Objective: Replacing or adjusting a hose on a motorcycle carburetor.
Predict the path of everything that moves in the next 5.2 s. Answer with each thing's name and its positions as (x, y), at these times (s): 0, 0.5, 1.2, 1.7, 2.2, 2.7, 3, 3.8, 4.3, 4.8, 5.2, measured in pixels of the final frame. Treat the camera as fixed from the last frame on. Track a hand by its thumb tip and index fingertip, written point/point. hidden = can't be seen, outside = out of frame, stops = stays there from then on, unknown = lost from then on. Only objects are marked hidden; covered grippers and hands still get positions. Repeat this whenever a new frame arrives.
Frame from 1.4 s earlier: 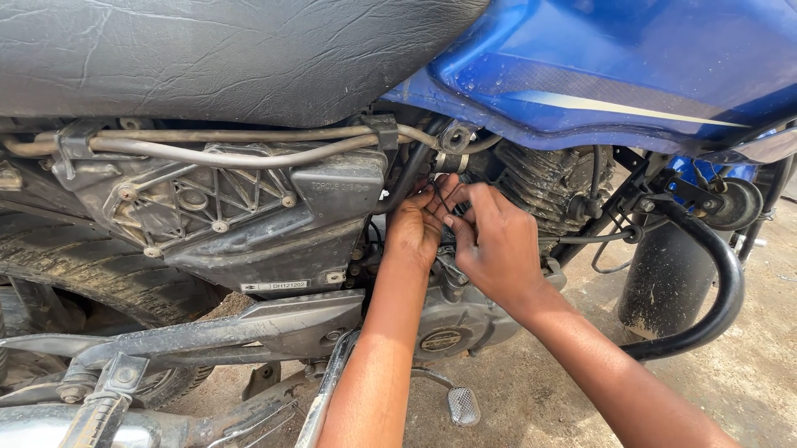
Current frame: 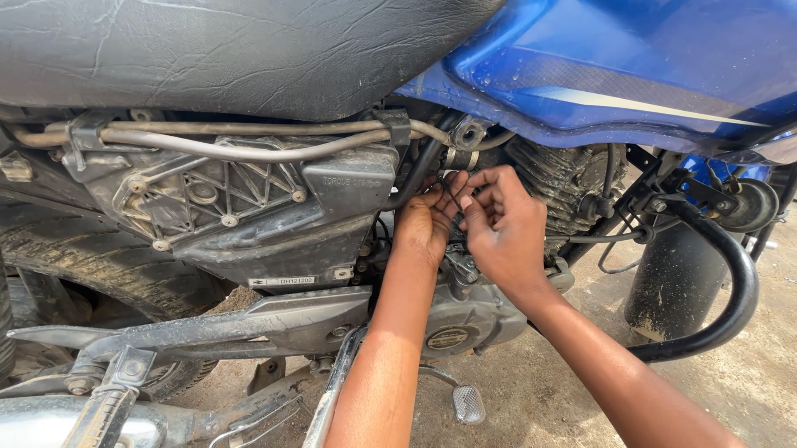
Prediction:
right hand: (464, 197)/(471, 187) (460, 228)/(458, 211) (461, 215)/(478, 223) (459, 218)/(482, 230) (454, 207)/(455, 233) (451, 229)/(456, 219) (445, 209)/(457, 208) (453, 216)/(481, 218) (455, 214)/(472, 216) (455, 217)/(478, 225) (456, 208)/(460, 236)

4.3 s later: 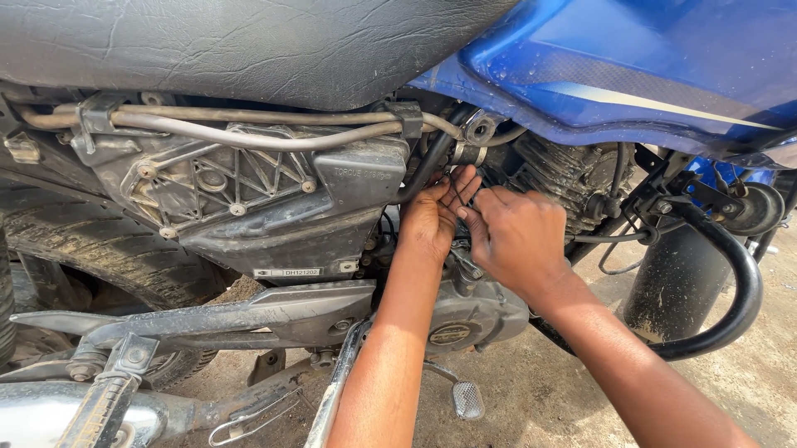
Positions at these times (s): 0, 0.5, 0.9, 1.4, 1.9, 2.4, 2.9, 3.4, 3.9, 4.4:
right hand: (465, 211)/(482, 213) (464, 214)/(487, 222) (465, 205)/(468, 233) (461, 228)/(458, 210) (455, 226)/(465, 219) (448, 224)/(468, 213) (448, 206)/(471, 206) (460, 216)/(474, 210) (453, 206)/(477, 205) (451, 211)/(471, 208)

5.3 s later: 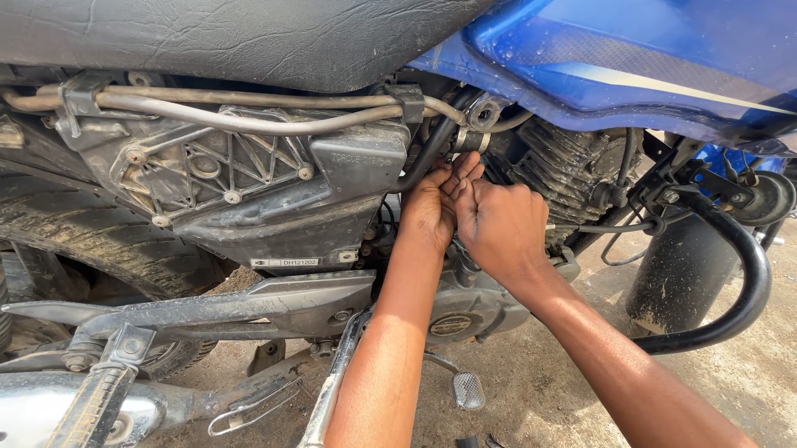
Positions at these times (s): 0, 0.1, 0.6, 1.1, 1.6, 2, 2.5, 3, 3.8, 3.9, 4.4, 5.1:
small black hex key: (458, 178) (459, 179) (459, 173) (487, 171) hidden hidden hidden hidden hidden hidden hidden hidden
left hand: (448, 167)/(446, 161) (447, 167)/(446, 161) (447, 167)/(448, 161) (457, 169)/(452, 162) (468, 168)/(466, 167) (489, 156)/(495, 118) (485, 156)/(492, 125) (492, 140)/(496, 125) (464, 163)/(462, 145) (466, 168)/(456, 158) (472, 168)/(479, 140) (472, 171)/(482, 123)
right hand: (462, 185)/(474, 211) (467, 183)/(473, 206) (460, 184)/(479, 210) (489, 175)/(501, 189) (531, 136)/(542, 152) (541, 124)/(546, 145) (519, 138)/(518, 136) (509, 145)/(502, 136) (503, 143)/(499, 166) (505, 147)/(500, 170) (524, 161)/(522, 146) (535, 132)/(518, 165)

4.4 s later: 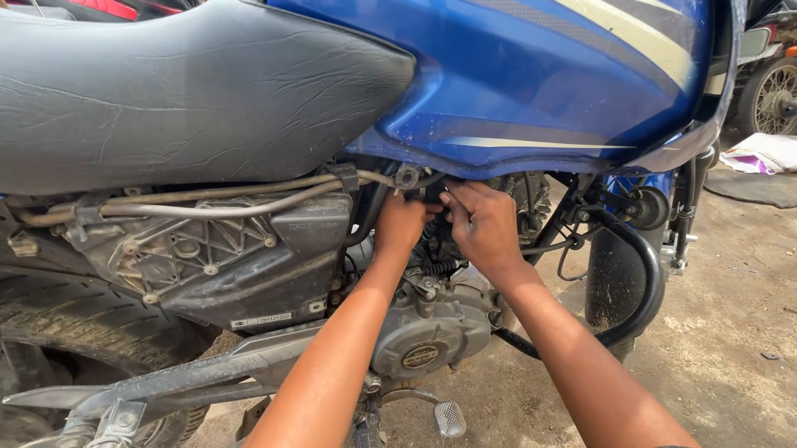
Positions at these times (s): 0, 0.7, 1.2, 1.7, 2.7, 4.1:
left hand: (422, 203)/(426, 180) (421, 205)/(421, 168) (425, 213)/(425, 174) (430, 212)/(429, 175) (425, 211)/(423, 164) (424, 213)/(420, 162)
right hand: (446, 193)/(443, 183) (454, 171)/(448, 196) (454, 169)/(450, 171) (442, 172)/(438, 172) (453, 180)/(450, 168) (452, 160)/(456, 171)

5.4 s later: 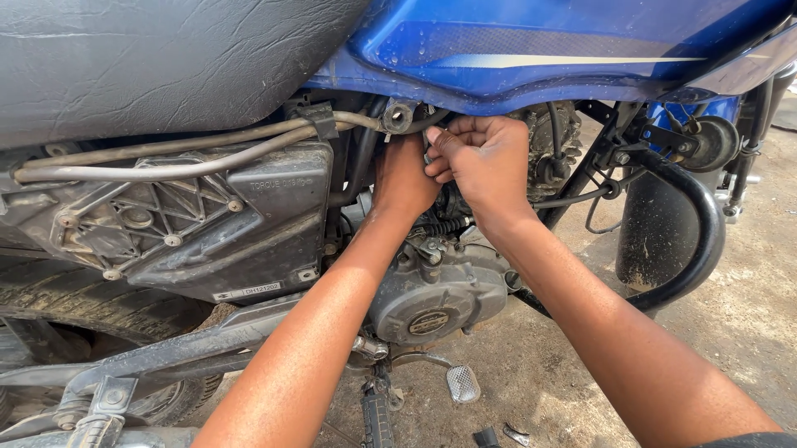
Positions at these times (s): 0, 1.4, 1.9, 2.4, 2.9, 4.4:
small black hex key: (427, 139) hidden (443, 123) (438, 139) (429, 151) (431, 153)
left hand: (440, 161)/(429, 134) (415, 168)/(410, 129) (424, 168)/(411, 128) (422, 168)/(411, 130) (404, 170)/(409, 112) (395, 168)/(400, 104)
right hand: (430, 131)/(434, 140) (440, 116)/(448, 129) (438, 131)/(439, 127) (435, 149)/(438, 143) (430, 166)/(436, 164) (439, 168)/(450, 156)

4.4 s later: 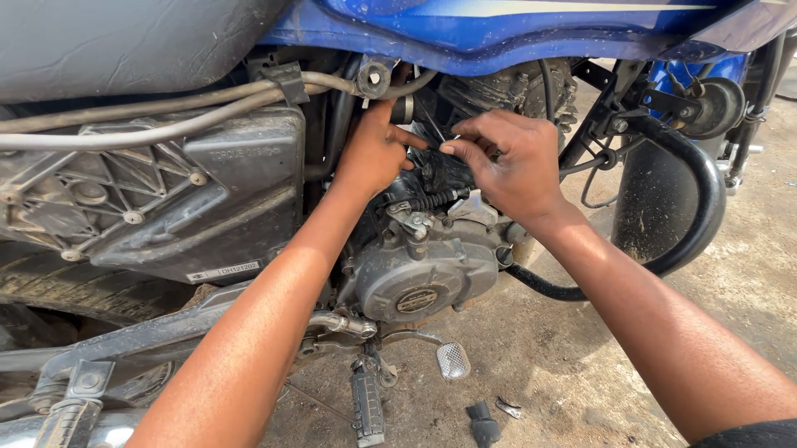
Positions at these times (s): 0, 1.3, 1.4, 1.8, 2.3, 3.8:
small black hex key: (436, 129) (421, 136) (420, 136) (419, 133) (419, 154) (423, 140)
left hand: (396, 147)/(401, 77) (400, 159)/(407, 75) (400, 159)/(406, 75) (399, 155)/(406, 79) (419, 140)/(403, 80) (403, 153)/(406, 77)
right hand: (445, 145)/(457, 132) (419, 145)/(422, 166) (418, 142)/(416, 165) (422, 139)/(423, 136) (420, 164)/(417, 144) (427, 154)/(437, 142)

